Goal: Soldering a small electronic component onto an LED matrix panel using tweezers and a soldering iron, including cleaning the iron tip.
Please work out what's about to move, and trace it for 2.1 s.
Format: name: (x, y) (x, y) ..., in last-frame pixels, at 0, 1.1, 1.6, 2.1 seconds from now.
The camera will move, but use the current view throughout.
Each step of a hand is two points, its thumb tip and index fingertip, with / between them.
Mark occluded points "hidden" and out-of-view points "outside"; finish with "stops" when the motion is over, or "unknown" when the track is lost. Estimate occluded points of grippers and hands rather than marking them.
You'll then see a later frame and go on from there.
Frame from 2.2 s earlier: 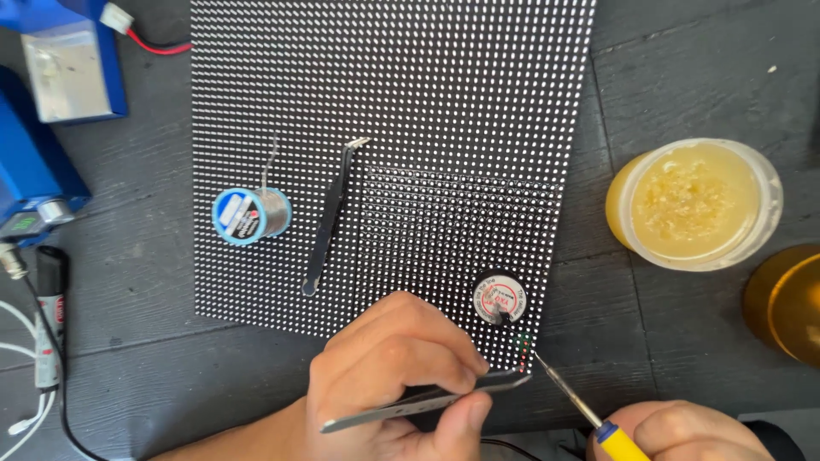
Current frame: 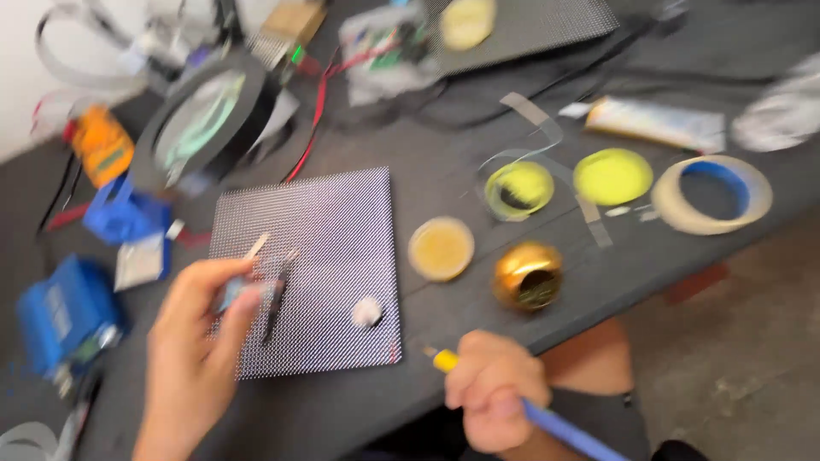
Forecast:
yellow and blue soldering iron: (451, 365) (426, 357) stops
silver perforated tweezers: (249, 256) (245, 236) stops
blue solder wire spool: (233, 296) (337, 369) stops
left hand: (253, 295)/(253, 269) (349, 308)/(365, 306) (352, 317)/(366, 315) (358, 322)/(367, 320)
right hand: (503, 395)/(473, 407) (430, 353)/(459, 382) (435, 369)/(458, 385) (427, 361)/(457, 384)

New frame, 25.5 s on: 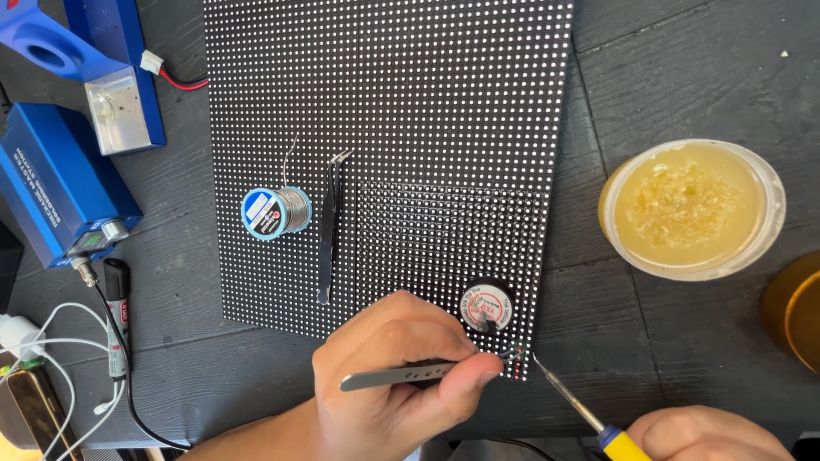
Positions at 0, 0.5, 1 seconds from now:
silver perforated tweezers: (416, 373) outside hidden
left hand: (495, 365)/(464, 355) outside unknown

